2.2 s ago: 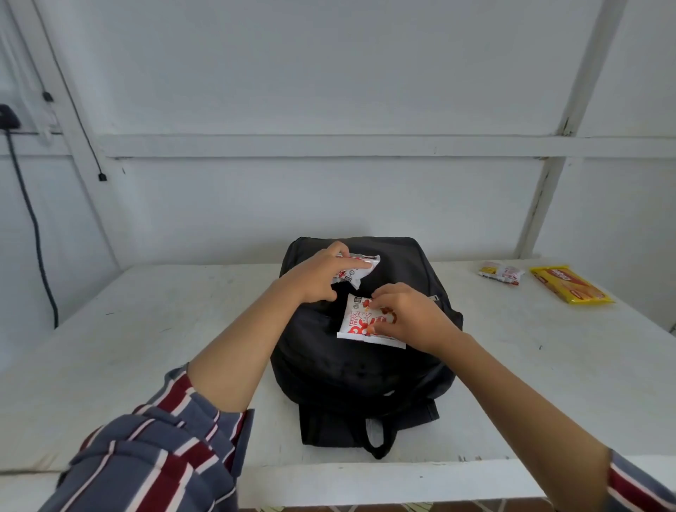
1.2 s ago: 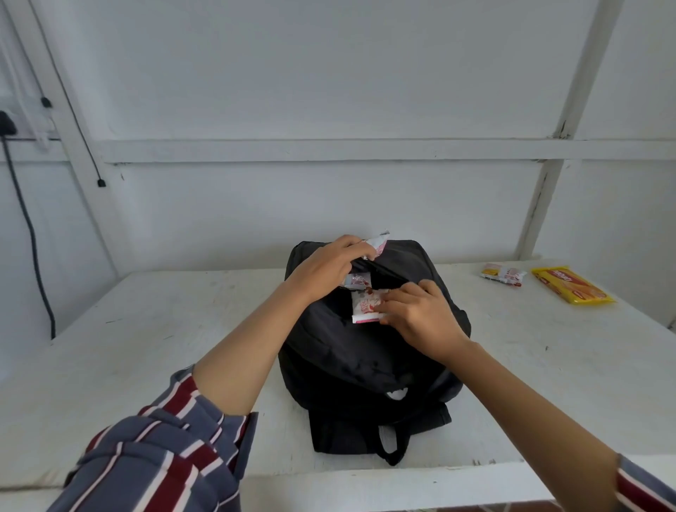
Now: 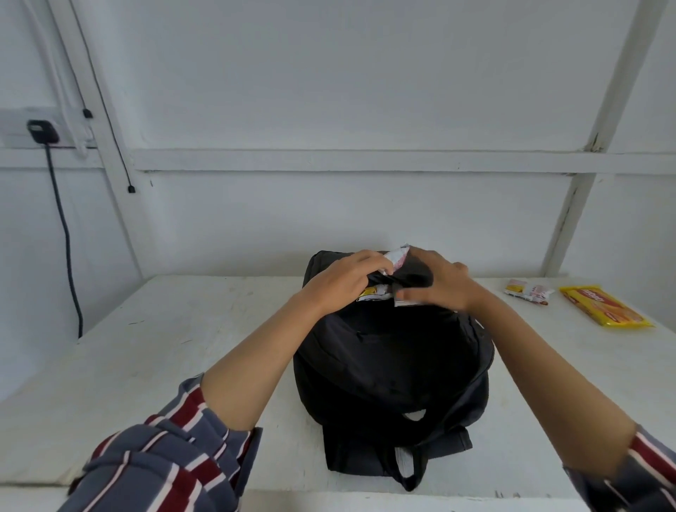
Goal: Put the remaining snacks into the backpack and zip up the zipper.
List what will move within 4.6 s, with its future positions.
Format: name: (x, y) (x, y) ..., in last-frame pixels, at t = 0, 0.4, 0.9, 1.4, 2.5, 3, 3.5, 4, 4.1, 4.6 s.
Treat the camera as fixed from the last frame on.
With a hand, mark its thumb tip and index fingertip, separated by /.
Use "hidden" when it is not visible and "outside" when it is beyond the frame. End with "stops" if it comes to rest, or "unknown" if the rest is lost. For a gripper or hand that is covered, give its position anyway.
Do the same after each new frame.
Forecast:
white and red snack packet: (393, 260) (388, 265) (394, 306) (358, 298) (358, 302) (361, 295) (361, 298) (360, 298) (359, 299) (360, 305)
left hand: (359, 272)/(387, 270) (361, 275)/(373, 254) (360, 265)/(379, 266) (359, 275)/(380, 271) (369, 287)/(380, 267) (360, 284)/(378, 267) (350, 296)/(377, 268) (350, 298)/(378, 265) (353, 298)/(378, 266) (395, 290)/(377, 300)
right hand: (395, 293)/(398, 251) (408, 262)/(402, 257) (416, 302)/(409, 295) (376, 312)/(356, 291) (371, 319)/(351, 301) (362, 309)/(346, 302) (363, 309)/(348, 287) (373, 311)/(356, 282) (373, 312)/(356, 282) (454, 320)/(431, 302)

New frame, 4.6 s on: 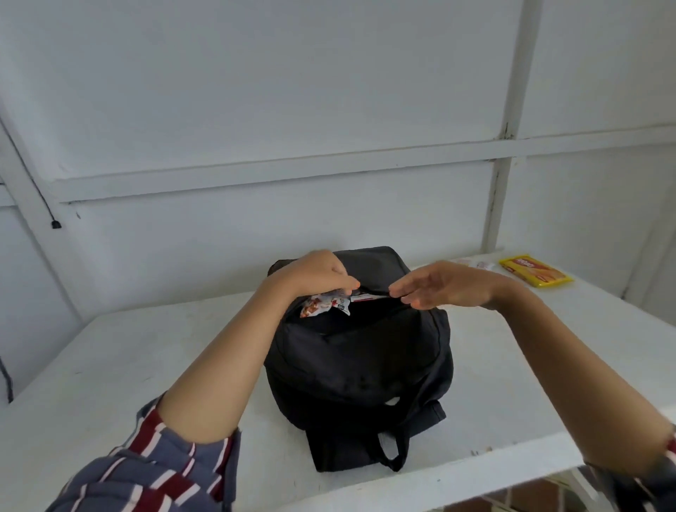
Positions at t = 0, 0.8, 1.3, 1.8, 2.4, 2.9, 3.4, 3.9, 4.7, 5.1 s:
black backpack: (359, 348) (336, 327) (336, 327) (336, 327) (336, 327) (336, 327) (336, 327) (336, 327) (362, 351) (362, 351)
white and orange snack packet: (477, 264) (477, 264) (479, 266) (481, 276) (428, 217) (327, 248) (325, 253) (337, 254) (392, 319) (380, 327)
yellow Nabati wafer pack: (536, 271) (536, 271) (536, 267) (534, 275) (493, 241) (385, 264) (371, 263) (365, 258) stops
left hand: (357, 286)/(341, 299) (499, 269)/(489, 254) (494, 272)/(478, 256) (493, 278)/(484, 276) (439, 232)/(431, 213) (331, 263)/(331, 238) (328, 265)/(325, 242) (331, 265)/(335, 243) (348, 308)/(354, 302) (344, 278)/(345, 285)
right hand: (413, 305)/(391, 292) (541, 273)/(531, 257) (518, 276)/(524, 256) (518, 289)/(515, 267) (473, 261)/(456, 231) (368, 285)/(347, 256) (358, 289)/(343, 253) (342, 272)/(329, 231) (407, 317)/(390, 308) (398, 328)/(381, 318)

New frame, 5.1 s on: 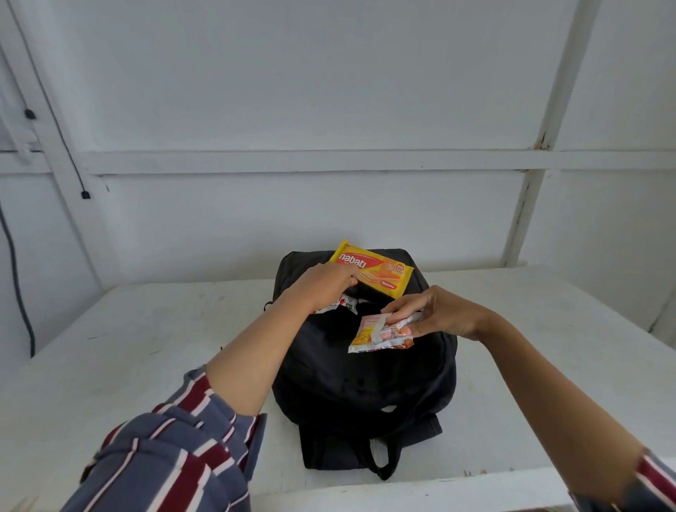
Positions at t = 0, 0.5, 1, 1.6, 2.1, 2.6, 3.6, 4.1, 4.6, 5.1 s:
white and orange snack packet: (383, 331) (376, 305) (369, 301) (364, 293) (365, 294) (365, 294) (369, 303) stops
yellow Nabati wafer pack: (372, 270) (372, 270) (372, 270) (372, 270) (372, 270) (372, 270) (386, 260) (376, 319) (347, 494) (373, 368)
left hand: (353, 277)/(354, 284) (356, 256)/(356, 260) (357, 256)/(359, 262) (358, 261)/(363, 261) (358, 261)/(364, 259) (358, 263)/(363, 264) (346, 253)/(345, 243) (334, 287)/(326, 265) (331, 362)/(322, 329) (338, 325)/(332, 303)
right hand: (402, 335)/(386, 322) (380, 311)/(379, 302) (377, 313)/(376, 297) (374, 298)/(373, 291) (369, 299)/(379, 238) (371, 291)/(371, 248) (385, 283)/(384, 258) (384, 309)/(380, 268) (391, 395)/(379, 354) (384, 347)/(377, 316)

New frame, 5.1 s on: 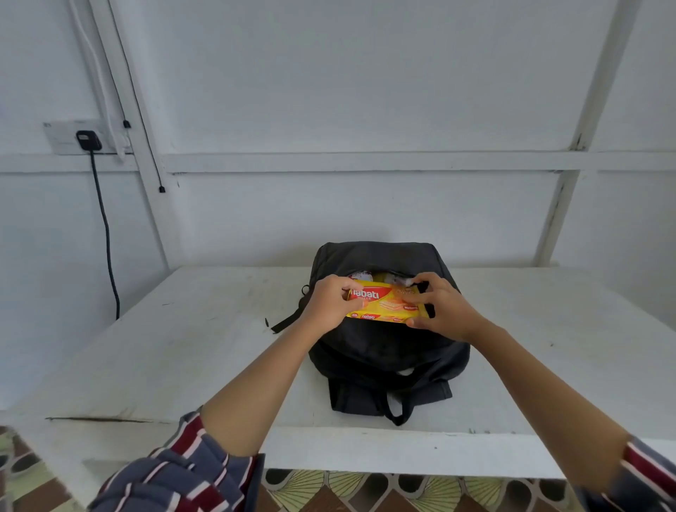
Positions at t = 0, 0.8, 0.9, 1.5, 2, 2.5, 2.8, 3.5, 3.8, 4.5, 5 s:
yellow Nabati wafer pack: (384, 302) (384, 286) (384, 286) (379, 279) (379, 279) hidden hidden hidden hidden hidden hidden
left hand: (365, 298)/(361, 281) (369, 310)/(364, 259) (368, 307)/(362, 264) (367, 300)/(368, 266) (365, 285)/(367, 261) (385, 304)/(389, 281) (422, 287)/(420, 270) (452, 275)/(443, 280) (447, 278)/(437, 283) (392, 278)/(383, 286) (384, 279)/(371, 287)
right hand: (404, 320)/(400, 295) (404, 298)/(405, 289) (405, 295)/(408, 278) (399, 292)/(397, 260) (399, 288)/(394, 261) (443, 301)/(437, 282) (449, 297)/(453, 297) (448, 284)/(443, 265) (438, 300)/(434, 284) (432, 301)/(427, 285) (404, 288)/(402, 280)

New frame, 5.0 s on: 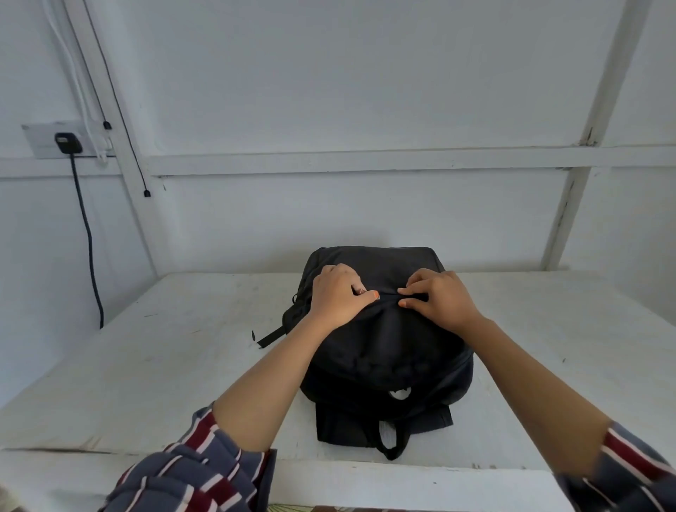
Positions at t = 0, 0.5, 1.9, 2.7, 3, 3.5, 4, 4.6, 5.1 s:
left hand: (377, 291)/(363, 300) (353, 294)/(342, 300) (424, 314)/(423, 284) (439, 329)/(431, 298) (439, 333)/(432, 304) (475, 398)/(462, 376) (467, 364)/(457, 366) (428, 375)/(411, 389) (403, 394)/(383, 404)
right hand: (399, 300)/(397, 290) (366, 301)/(362, 286) (488, 318)/(471, 305) (485, 335)/(477, 332) (490, 366)/(479, 365) (483, 372)/(470, 374) (471, 374)/(462, 356) (474, 354)/(472, 353) (409, 392)/(410, 382)

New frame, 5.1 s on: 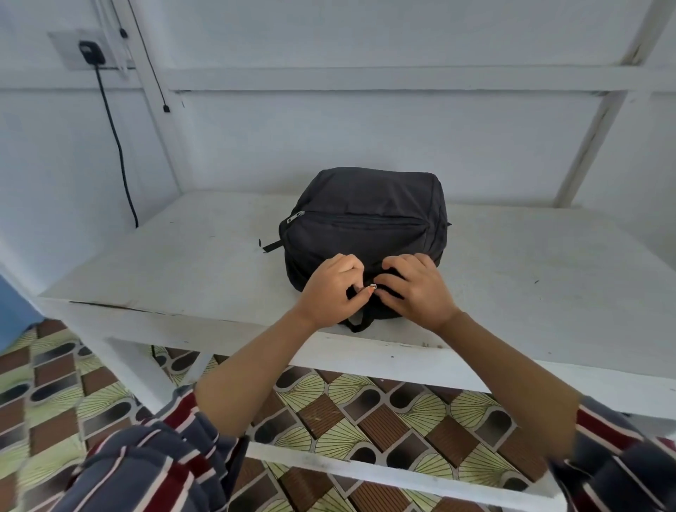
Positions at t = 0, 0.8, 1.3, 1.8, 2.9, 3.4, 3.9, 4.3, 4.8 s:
left hand: (370, 283)/(353, 290) (317, 288)/(306, 293) (281, 260)/(272, 265) (279, 246)/(272, 246) (284, 227)/(294, 227) (290, 229)/(299, 225) (278, 243)/(290, 235) (302, 261)/(299, 238) (303, 242)/(305, 239)
right hand: (377, 283)/(380, 277) (338, 288)/(341, 284) (328, 291)/(335, 278) (332, 285)/(322, 280) (313, 267)/(304, 261) (312, 272)/(302, 269) (449, 230)/(435, 210) (421, 267)/(423, 243) (427, 247)/(420, 243)

